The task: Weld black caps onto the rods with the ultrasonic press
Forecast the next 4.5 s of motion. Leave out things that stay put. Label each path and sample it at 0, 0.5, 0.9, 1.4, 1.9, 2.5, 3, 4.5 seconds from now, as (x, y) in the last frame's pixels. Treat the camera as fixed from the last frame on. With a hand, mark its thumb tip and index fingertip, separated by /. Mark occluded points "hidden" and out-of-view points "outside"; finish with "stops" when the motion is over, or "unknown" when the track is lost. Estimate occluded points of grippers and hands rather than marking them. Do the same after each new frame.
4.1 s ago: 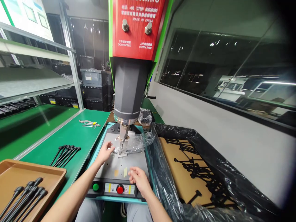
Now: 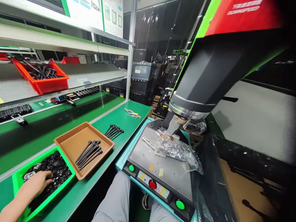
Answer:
clear plastic film: (178, 152) (178, 152) (178, 152) (178, 152) (178, 152) (178, 152) (177, 148) (173, 146)
black plastic rod: hidden hidden hidden (153, 195) (155, 193) (167, 202) (167, 171) hidden
small black cap: hidden (76, 158) (128, 164) (151, 182) (155, 183) (164, 178) (170, 157) hidden
left hand: (59, 181)/(51, 181) (79, 159)/(76, 157) (129, 165)/(130, 160) (149, 186)/(149, 179) (153, 185)/(152, 180) (159, 171)/(160, 164) (160, 138)/(157, 137) (159, 138)/(155, 140)

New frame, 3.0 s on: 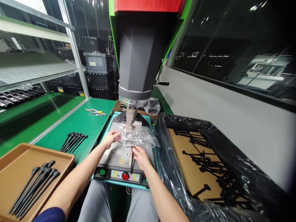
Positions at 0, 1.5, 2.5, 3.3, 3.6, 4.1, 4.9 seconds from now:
black plastic rod: (132, 161) hidden (126, 139) stops
left hand: (122, 133)/(119, 133) (120, 133)/(118, 136) (118, 138)/(116, 141) (105, 172)/(102, 179) (106, 170)/(103, 177) (103, 181)/(100, 190) (118, 136)/(114, 131)
right hand: (132, 148)/(132, 146) (132, 132)/(133, 127) (147, 141)/(147, 142) (149, 179)/(148, 181) (149, 179)/(148, 181) (144, 184)/(143, 188) (135, 149)/(134, 144)

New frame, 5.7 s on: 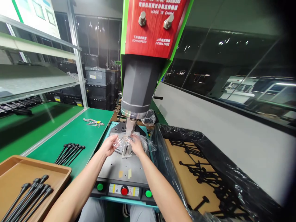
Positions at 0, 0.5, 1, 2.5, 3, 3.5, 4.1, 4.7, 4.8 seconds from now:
black plastic rod: (125, 149) (127, 173) (125, 180) hidden hidden hidden hidden hidden hidden
small black cap: hidden (131, 158) (124, 174) hidden hidden hidden hidden hidden hidden
black plastic rod: hidden hidden hidden hidden hidden hidden (128, 191) (120, 197) (120, 197)
small black cap: hidden hidden hidden hidden hidden outside (111, 187) (116, 193) (116, 193)
left hand: (119, 136)/(117, 136) (119, 143)/(117, 145) (119, 186)/(122, 176) unknown
right hand: (129, 139)/(128, 137) (131, 157)/(130, 157) (121, 180)/(125, 173) unknown

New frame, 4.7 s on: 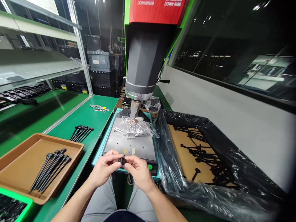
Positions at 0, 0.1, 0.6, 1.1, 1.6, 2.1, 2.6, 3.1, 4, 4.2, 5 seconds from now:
clear plastic film: (139, 128) (139, 128) (139, 128) (139, 128) (136, 126) (135, 124) (136, 124) (143, 120) (139, 125) (138, 125) (141, 123)
black plastic rod: (125, 163) (125, 164) (127, 164) (143, 158) (136, 143) (130, 130) stops
small black cap: (122, 160) (122, 160) (125, 160) (142, 144) hidden hidden hidden hidden hidden hidden hidden
left hand: (121, 163)/(124, 156) (121, 163)/(125, 156) (125, 163)/(128, 158) (122, 136)/(118, 134) (124, 124)/(121, 126) (122, 118)/(120, 119) (123, 117)/(121, 119) (128, 122)/(126, 124) (127, 124)/(126, 127) (123, 125)/(122, 127) (112, 158)/(110, 164)
right hand: (125, 165)/(123, 161) (125, 166)/(122, 162) (125, 163)/(126, 160) (141, 142)/(140, 142) (136, 126)/(136, 123) (132, 122)/(133, 120) (133, 121)/(133, 119) (148, 113)/(148, 110) (146, 128)/(146, 129) (150, 132)/(148, 135) (147, 164)/(145, 166)

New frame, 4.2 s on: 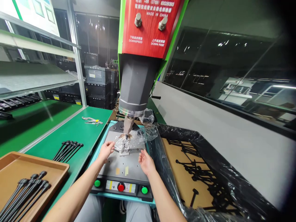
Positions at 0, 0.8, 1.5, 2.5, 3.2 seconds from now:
left hand: (116, 142)/(114, 143) (101, 182)/(98, 190) (98, 198)/(93, 209) (117, 146)/(115, 145) (121, 136)/(118, 138)
right hand: (144, 149)/(142, 152) (140, 187)/(139, 191) (137, 193)/(134, 197) (123, 156)/(124, 151) (126, 136)/(126, 135)

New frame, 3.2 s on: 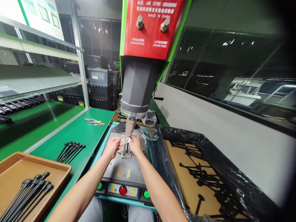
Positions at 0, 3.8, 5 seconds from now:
clear plastic film: (133, 138) (133, 144) (133, 144)
small black cap: hidden (109, 190) (124, 193)
left hand: (123, 138)/(120, 140) (107, 194)/(106, 189) (125, 203)/(126, 190)
right hand: (128, 138)/(128, 137) outside/(152, 213) (126, 198)/(125, 193)

